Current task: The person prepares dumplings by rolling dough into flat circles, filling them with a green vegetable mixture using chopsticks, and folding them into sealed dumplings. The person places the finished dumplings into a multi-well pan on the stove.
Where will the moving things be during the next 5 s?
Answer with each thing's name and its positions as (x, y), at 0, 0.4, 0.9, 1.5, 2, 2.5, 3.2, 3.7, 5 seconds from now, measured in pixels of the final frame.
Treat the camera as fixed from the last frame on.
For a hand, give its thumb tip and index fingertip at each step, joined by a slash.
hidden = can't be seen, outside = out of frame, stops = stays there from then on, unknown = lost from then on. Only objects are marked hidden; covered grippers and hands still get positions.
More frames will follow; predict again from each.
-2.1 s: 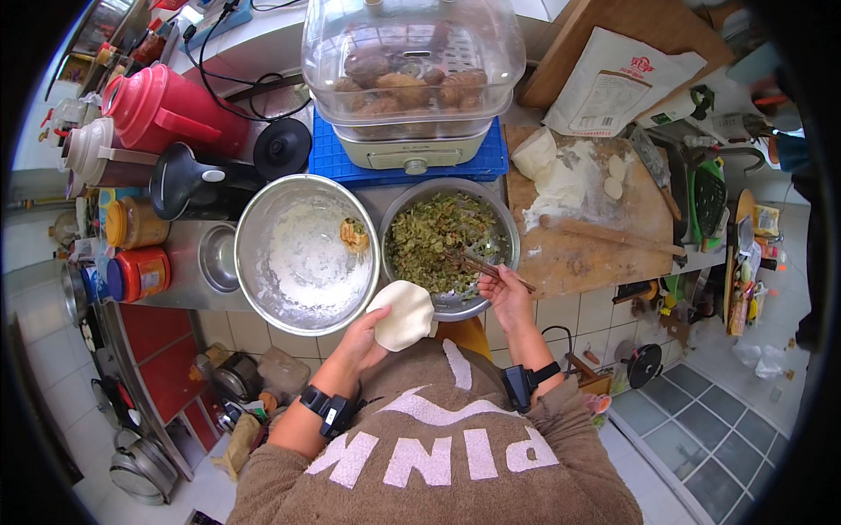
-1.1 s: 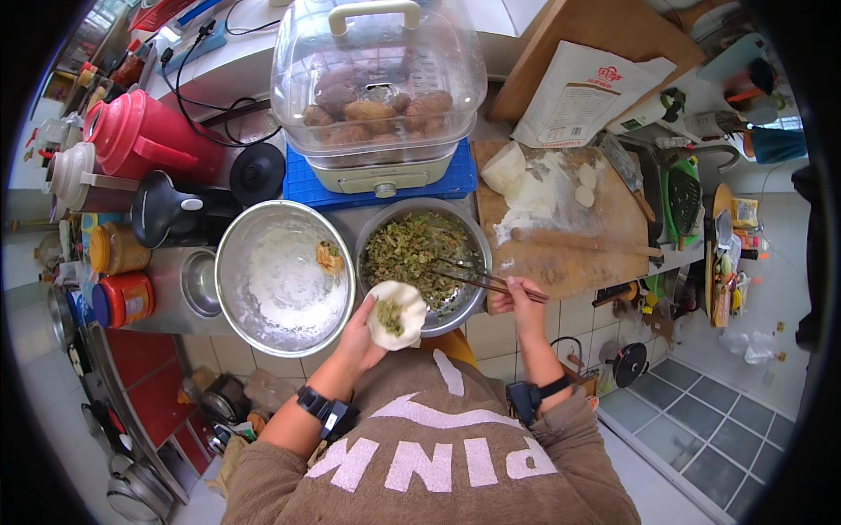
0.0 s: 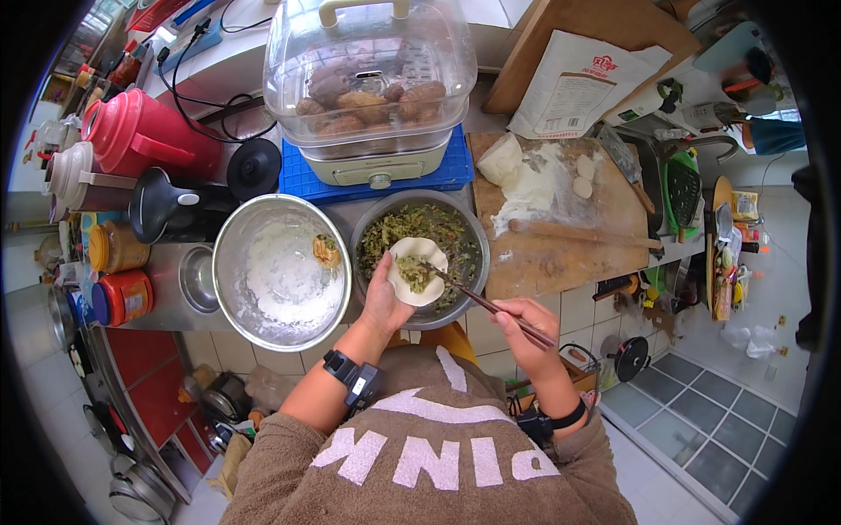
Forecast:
pair of brown chopsticks: (489, 304) (489, 295) (454, 274) (481, 290) (507, 279) (463, 263) (492, 297) (489, 299) (496, 303)
dumpling wrapper with green filling: (417, 270) (389, 313) (381, 330) (410, 278) (412, 281) (387, 317) (418, 274) (418, 273) (417, 295)
left hand: (390, 250)/(422, 242) (361, 287)/(396, 285) (351, 306)/(386, 303) (384, 259)/(414, 252) (385, 258)/(417, 253) (359, 291)/(392, 288) (391, 253)/(423, 246) (391, 249)/(422, 241) (395, 267)/(426, 261)
right hand: (503, 313)/(500, 304) (508, 289)/(501, 294) (465, 267)/(455, 272) (507, 293)/(495, 290) (530, 288)/(521, 288) (475, 256)/(464, 262) (515, 289)/(502, 293) (529, 294)/(512, 295) (445, 307)/(450, 293)

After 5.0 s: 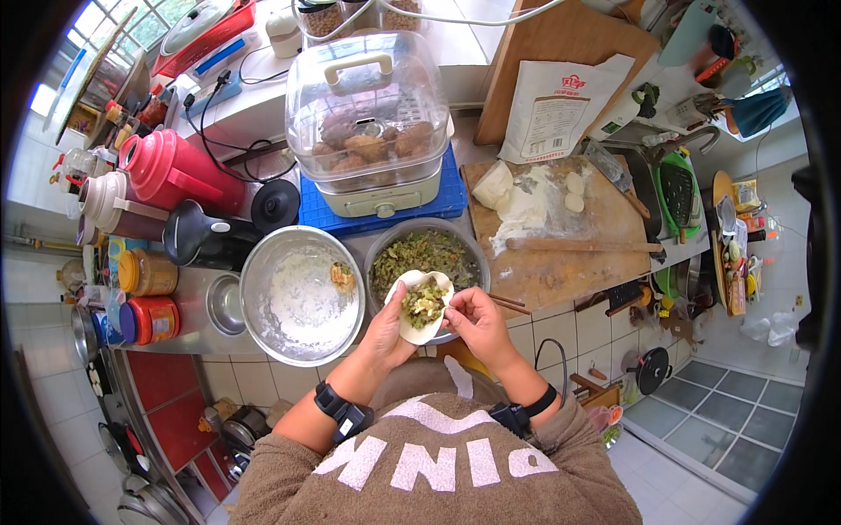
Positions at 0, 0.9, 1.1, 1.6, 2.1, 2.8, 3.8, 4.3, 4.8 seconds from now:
dumpling wrapper with green filling: (422, 306) (421, 316) (424, 318) (431, 313) (426, 313) (436, 319) (453, 310) stops
left hand: (401, 280)/(428, 276) (412, 294)/(433, 297) (417, 296)/(438, 301) (437, 317)/(444, 303) (434, 314)/(445, 298) (439, 320)/(456, 306) (436, 303)/(459, 287) (450, 305)/(466, 287) (447, 300)/(467, 291)
right hand: (447, 315)/(451, 303) (448, 337)/(442, 323) (447, 341)/(442, 328) (454, 321)/(455, 306) (445, 337)/(446, 321) (452, 332)/(453, 322) (471, 318)/(468, 312) (466, 321)/(469, 314) (462, 323)/(468, 315)

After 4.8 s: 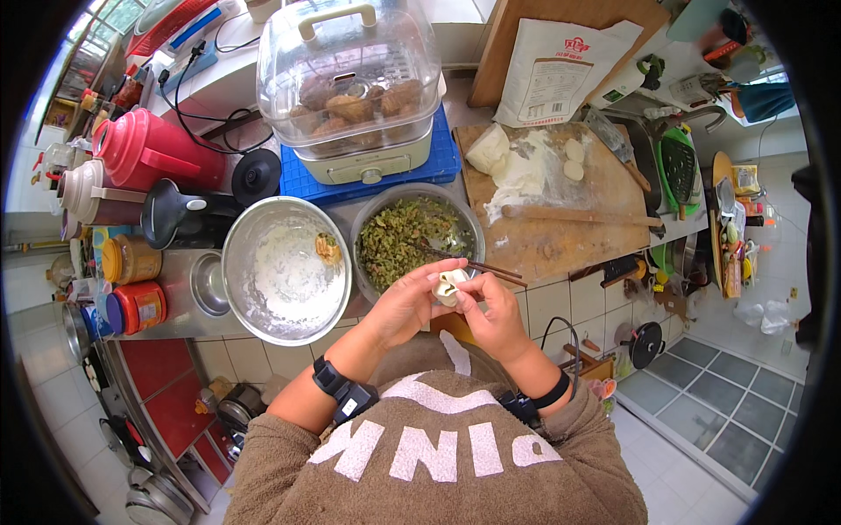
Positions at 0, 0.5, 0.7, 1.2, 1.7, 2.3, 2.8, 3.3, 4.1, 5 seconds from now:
dumpling wrapper with green filling: (449, 286) (447, 294) (448, 289) (403, 289) (381, 324) (207, 408) (146, 407) (124, 412) (74, 358) (83, 362)
left hand: (440, 274)/(462, 263) (440, 278)/(459, 268) (436, 277)/(451, 264) (393, 289)/(408, 264) (383, 338)/(381, 301) (202, 417)/(199, 389) (144, 407)/(138, 400) (123, 432)/(126, 430) (149, 404)/(151, 397) (163, 412)/(164, 405)
right hand: (456, 298)/(462, 289) (455, 297)/(456, 288) (454, 296)/(458, 290) (409, 313)/(410, 295) (393, 338)/(390, 333) (228, 401)/(218, 386) (130, 390)/(136, 391) (116, 397)/(117, 409) (69, 360)/(70, 355) (83, 364)/(80, 357)

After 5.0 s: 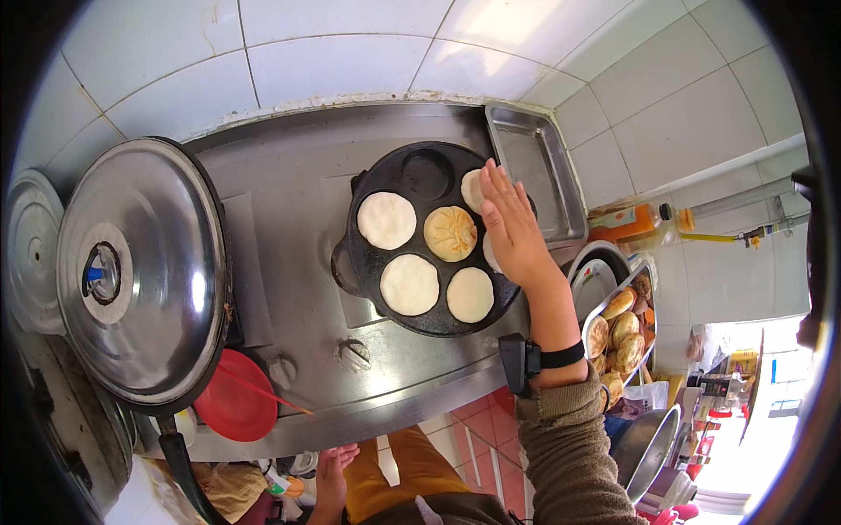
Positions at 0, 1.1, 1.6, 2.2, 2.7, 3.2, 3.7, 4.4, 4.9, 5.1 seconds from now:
dumpling wrapper with green filling: (477, 190) (476, 187) (475, 187) (524, 223) hidden hidden hidden hidden hidden hidden
left hand: (333, 451)/(344, 445) (323, 453)/(336, 447) (316, 456)/(331, 448) (375, 487)/(376, 475) outside outside outside outside stops
right hand: (486, 208)/(485, 171) (476, 211)/(484, 173) (478, 215)/(485, 175) outside/(441, 519) outside outside outside outside outside outside

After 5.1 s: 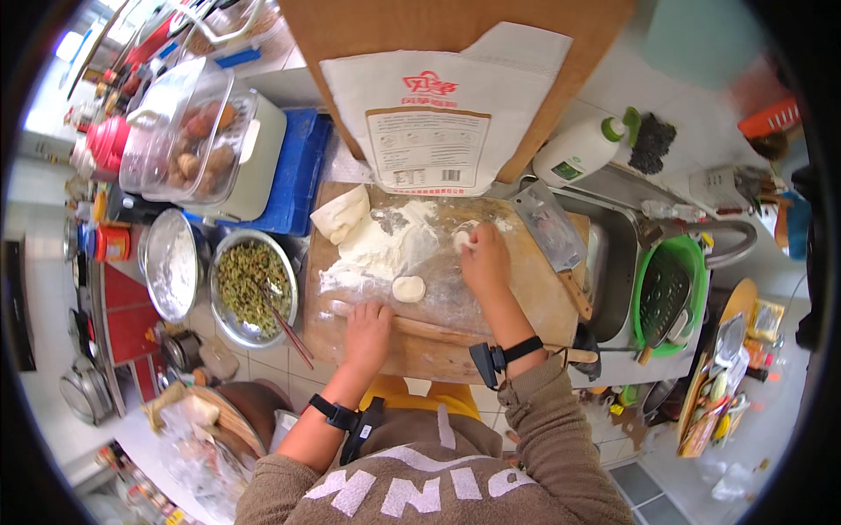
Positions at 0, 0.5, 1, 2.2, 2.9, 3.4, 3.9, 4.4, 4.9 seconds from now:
long wooden rolling pin: (460, 336) (450, 336) (443, 336) (459, 346) (496, 360) (495, 354) (483, 359) (472, 358) (470, 357)
small round dough piece: (409, 289) (409, 289) (406, 289) (418, 312) (424, 328) (427, 339) (424, 330) (416, 320) (411, 327)
small round dough piece: (464, 241) (455, 246) (480, 262) stops
left hand: (384, 325)/(390, 313) (385, 334)/(392, 320) (388, 335)/(395, 322) (420, 309)/(416, 294) (467, 340)/(481, 301) (421, 332)/(430, 320) (421, 316)/(425, 308) (401, 312)/(405, 303) (395, 323)/(393, 316)
right hand: (465, 249)/(471, 233) (455, 278)/(450, 247) (419, 296)/(425, 275) (452, 358)/(450, 341) (457, 372)/(458, 358) (448, 351)/(466, 325) (459, 341)/(472, 311) (455, 339)/(468, 310) (443, 344)/(459, 316)

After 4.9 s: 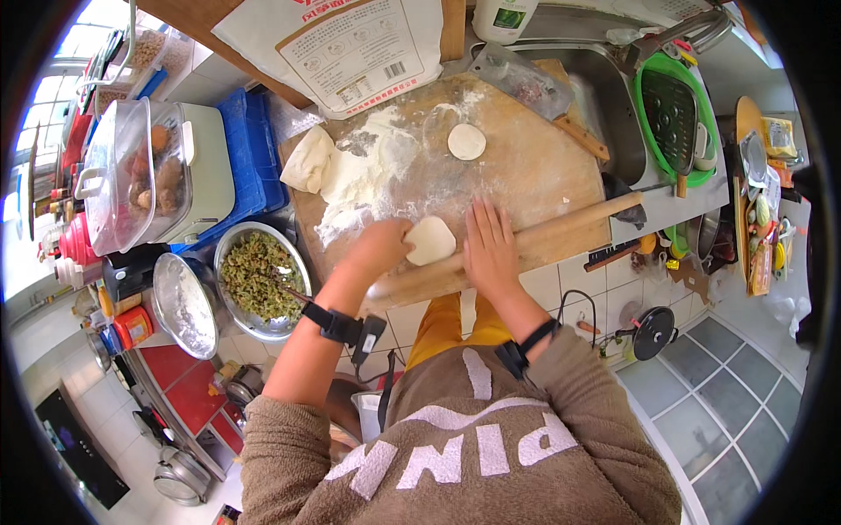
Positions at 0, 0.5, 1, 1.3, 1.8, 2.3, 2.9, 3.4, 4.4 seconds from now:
long wooden rolling pin: (505, 247) (500, 229) (500, 211) (497, 245) (500, 243) (462, 219) (465, 214) (466, 212) (466, 196)
small round dough piece: (430, 241) (423, 228) (414, 224) (404, 228) (399, 224) (438, 217) (429, 209) (422, 224) (416, 209)
left hand: (412, 246)/(408, 240) (409, 234)/(407, 217) (401, 230)/(401, 217) (393, 219)/(393, 209) (394, 205)/(390, 201) (426, 212)/(425, 202) (424, 196)/(424, 185) (420, 194)/(419, 182) (414, 196)/(413, 183)
right hand: (470, 244)/(472, 208) (458, 211)/(457, 176) (443, 193)/(441, 157) (450, 242)/(448, 208) (504, 228)/(512, 219) (472, 183)/(481, 148) (458, 188)/(456, 152) (444, 186)/(443, 148) (438, 171)/(438, 131)

